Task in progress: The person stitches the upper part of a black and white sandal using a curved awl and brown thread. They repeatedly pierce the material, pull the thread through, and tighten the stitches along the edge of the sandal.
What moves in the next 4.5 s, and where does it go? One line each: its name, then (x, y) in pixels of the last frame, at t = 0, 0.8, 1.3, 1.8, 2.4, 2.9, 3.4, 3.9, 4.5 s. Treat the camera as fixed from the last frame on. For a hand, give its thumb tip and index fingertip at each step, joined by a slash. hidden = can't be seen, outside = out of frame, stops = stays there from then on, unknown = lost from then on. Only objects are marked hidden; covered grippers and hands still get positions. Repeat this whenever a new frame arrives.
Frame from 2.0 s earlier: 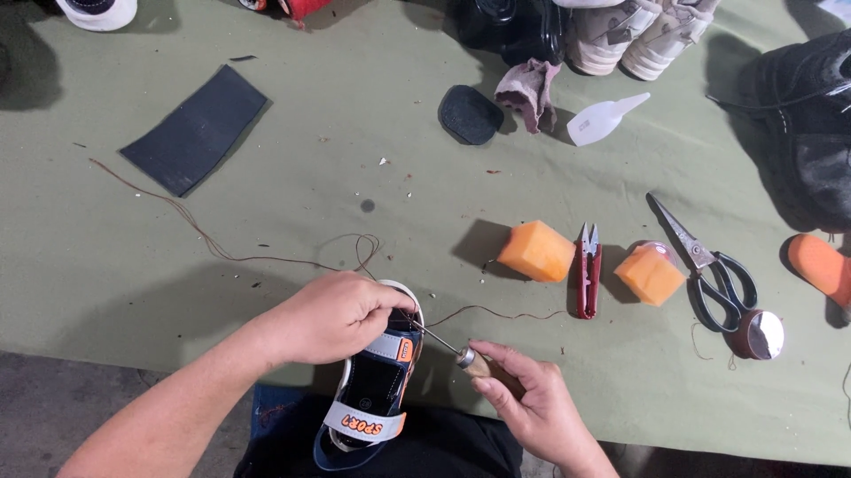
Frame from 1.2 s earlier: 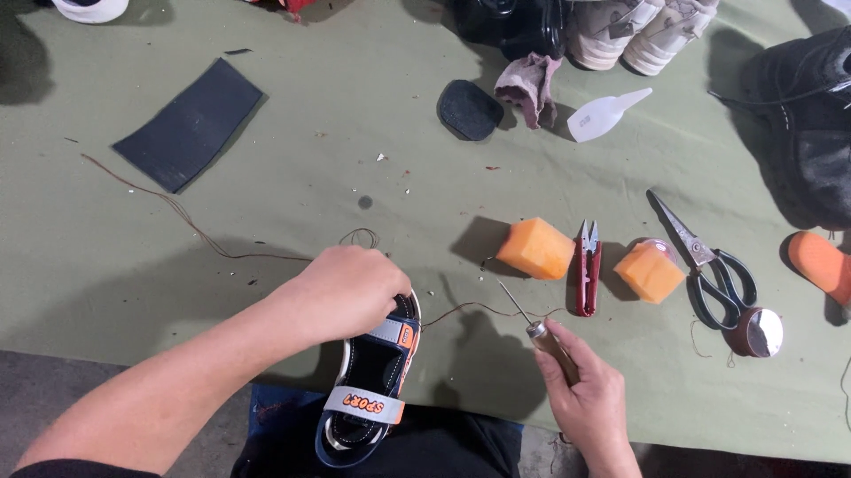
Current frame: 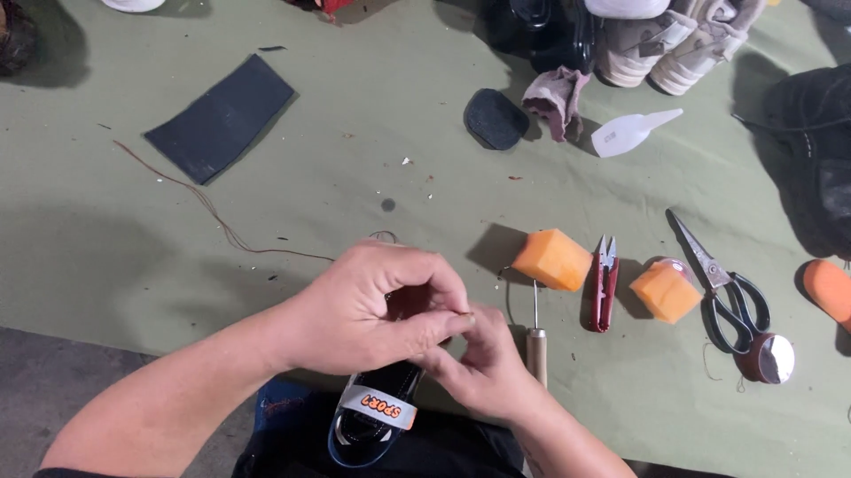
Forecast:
black and white sport sandal: (380, 388) (387, 358) (422, 369) (418, 379) (418, 381) (416, 380) (408, 377) (408, 380) (405, 385)
long brown thread: (382, 235) (383, 256) (392, 252) (404, 273) (360, 234) (374, 225) (385, 226) stops
left hand: (465, 320)/(450, 323) (397, 295)/(387, 284) (400, 342)/(397, 300) (406, 281)/(407, 293) (349, 241)/(341, 215) (411, 276)/(413, 293) (392, 252)/(391, 272) (395, 250)/(394, 271) (399, 251)/(392, 273)
right hand: (413, 345)/(423, 338) (469, 343)/(486, 296) (440, 359)/(452, 286) (434, 370)/(444, 304) (438, 371)/(445, 305) (433, 370)/(444, 306) (427, 381)/(461, 371) (423, 362)/(426, 373) (424, 375)/(429, 387)

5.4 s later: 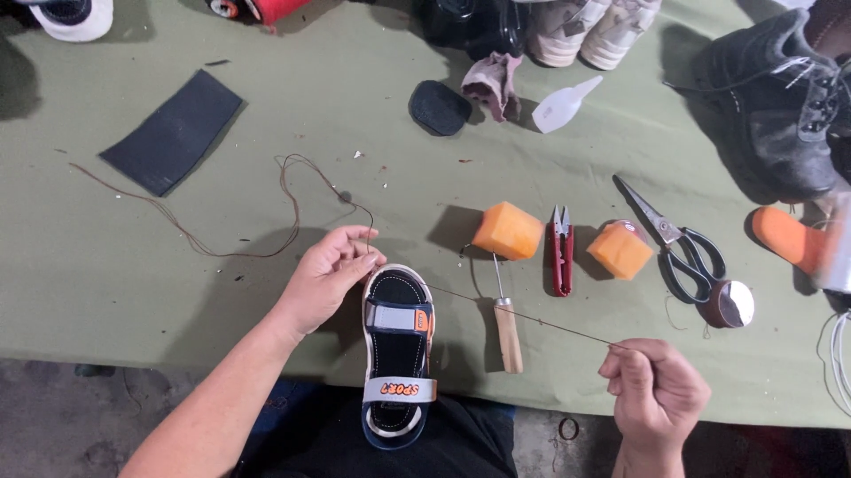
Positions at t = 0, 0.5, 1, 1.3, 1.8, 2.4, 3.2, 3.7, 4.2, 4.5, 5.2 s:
black and white sport sandal: (398, 355) (401, 355) (404, 351) (405, 356) (406, 360) stops
wooden-handled awl: (505, 315) (505, 315) (509, 306) (535, 313) (480, 335) (433, 335) (431, 341) (428, 341) (424, 334) (423, 333) (416, 333)
long brown thread: (370, 223) (385, 231) (376, 227) stops
left hand: (373, 257)/(379, 238) (374, 261)/(372, 236) (395, 267)/(382, 278) (395, 281)/(377, 291) (370, 290)/(373, 288) (374, 289)/(377, 305) (376, 306)/(377, 316) (378, 305)/(380, 316) (382, 308)/(384, 316) (382, 309)/(373, 322) (379, 312)/(372, 321)
right hand: (632, 349)/(614, 352) (722, 384)/(773, 370) (499, 324)/(517, 293) (529, 331)/(532, 302) (480, 349)/(469, 308) (434, 357)/(427, 307) (436, 361)/(421, 325) (434, 360)/(420, 323) (432, 357)/(418, 324) (430, 354)/(415, 322) (421, 353)/(408, 320)

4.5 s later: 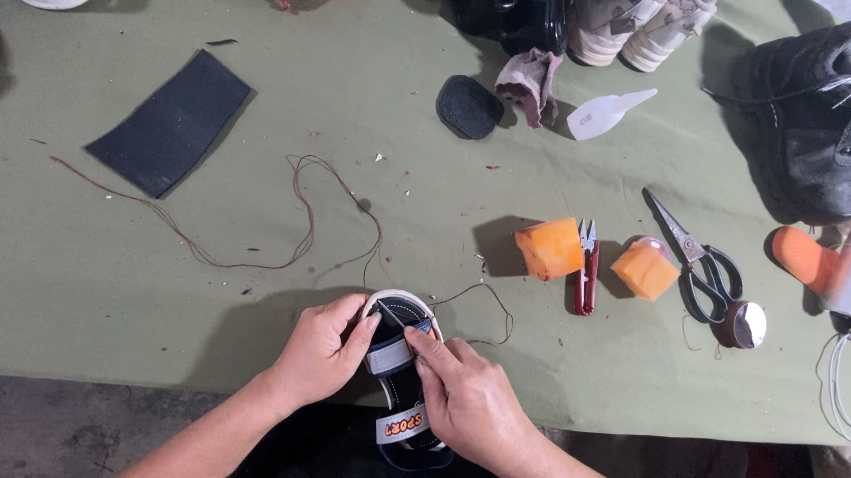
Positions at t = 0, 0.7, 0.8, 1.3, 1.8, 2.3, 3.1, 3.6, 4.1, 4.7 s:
wooden-handled awl: (418, 340) (410, 340) (410, 340) (419, 353) (415, 371) (424, 369) (427, 371) (434, 369) (432, 372) (438, 380)
long brown thread: (380, 235) (380, 235) (380, 235) (380, 235) (341, 244) (354, 231) (373, 232) (364, 244) (364, 244) (365, 253)
left hand: (376, 316)/(365, 328) (372, 318)/(364, 327) (371, 319)/(365, 325) (380, 327)/(384, 333) (381, 283)/(375, 302) (385, 268)/(380, 286) (414, 270)/(402, 287) (360, 268)/(347, 248) (409, 339)/(417, 338) (408, 343)/(404, 348)
right hand: (425, 366)/(410, 331) (416, 365)/(403, 329) (414, 366)/(402, 328) (427, 362)/(407, 332) (421, 385)/(406, 345) (428, 383)/(412, 345) (428, 383)/(417, 348) (436, 383)/(423, 350) (433, 385)/(421, 350) (444, 394)/(427, 361)

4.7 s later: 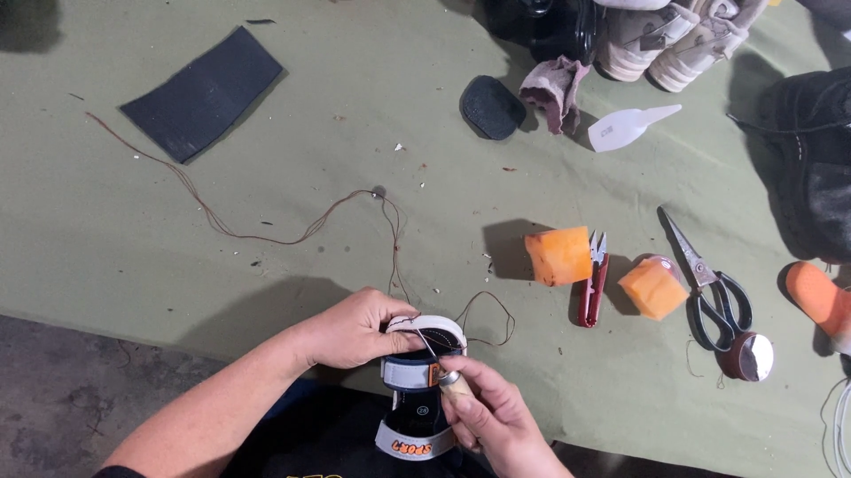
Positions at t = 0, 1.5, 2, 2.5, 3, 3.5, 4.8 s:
black and white sport sandal: (419, 389) (425, 377) (437, 379) (436, 381) (429, 381) (432, 384) (432, 376)
wooden-handled awl: (453, 384) (486, 404) (485, 392) (489, 391) (483, 378) (494, 370) (551, 311)
long brown thread: (396, 250) (387, 254) (399, 262) (401, 265) (401, 261) (407, 262) (427, 255)
left hand: (426, 344)/(420, 349) (423, 328)/(441, 305) (429, 312)/(419, 316) (421, 308)/(413, 320) (421, 312)/(411, 318) (417, 313)/(421, 323) (417, 296)/(433, 291)
right hand: (457, 399)/(442, 364) (493, 419)/(477, 380) (486, 411)/(476, 372) (484, 406)/(476, 364) (477, 393)/(474, 349) (484, 385)/(481, 341) (453, 306)/(446, 303)

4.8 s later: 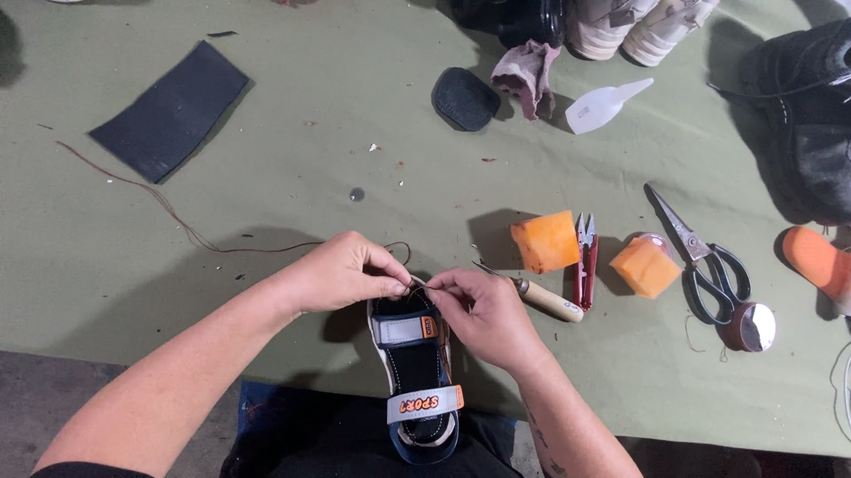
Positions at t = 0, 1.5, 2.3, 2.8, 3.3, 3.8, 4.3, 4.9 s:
long brown thread: (403, 248) (412, 270) (396, 260) (392, 257) (400, 250) (411, 233) (403, 211) (398, 214)
left hand: (399, 290)/(415, 284) (401, 267)/(410, 261) (382, 282)/(384, 280) (401, 279)/(409, 290) (394, 261)/(397, 275) (397, 255)/(417, 257) (377, 239)/(389, 229) (377, 235)/(387, 221)
right hand: (435, 297)/(428, 294) (416, 290)/(419, 251) (569, 355)/(577, 340) (430, 328)/(437, 294) (429, 336)/(436, 311) (440, 329)/(442, 299) (452, 328)/(449, 319) (450, 329)/(452, 343)

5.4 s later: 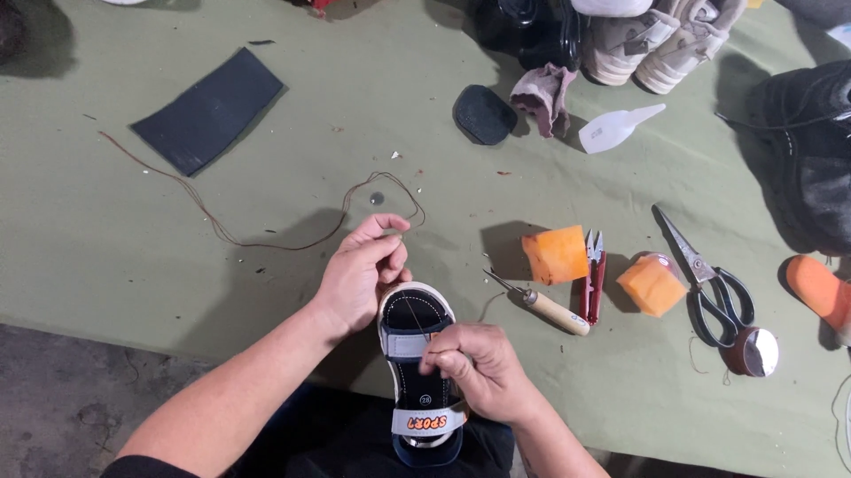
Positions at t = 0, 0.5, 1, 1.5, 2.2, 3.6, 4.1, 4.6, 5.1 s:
wooden-handled awl: (539, 303) (539, 303) (539, 303) (539, 303) (539, 303) (555, 299) (528, 333) (465, 354) (461, 352)
long brown thread: (422, 219) (397, 273) (374, 213) (384, 202) (402, 271) (393, 222) stops
left hand: (398, 242)/(405, 229) (402, 215)/(417, 215) (415, 295)/(418, 288) (419, 294)/(431, 259) (413, 292)/(412, 287) (403, 302)/(404, 297) (383, 298)/(366, 308) (396, 279)/(396, 306) (397, 302)/(400, 289)
right hand: (439, 354)/(430, 368) (436, 358)/(431, 377) (457, 340)/(441, 347) (460, 347)/(449, 360) (611, 447)/(593, 446) (536, 304)/(552, 284) (508, 344)/(510, 320) (464, 361)/(450, 346) (459, 364)/(449, 344)

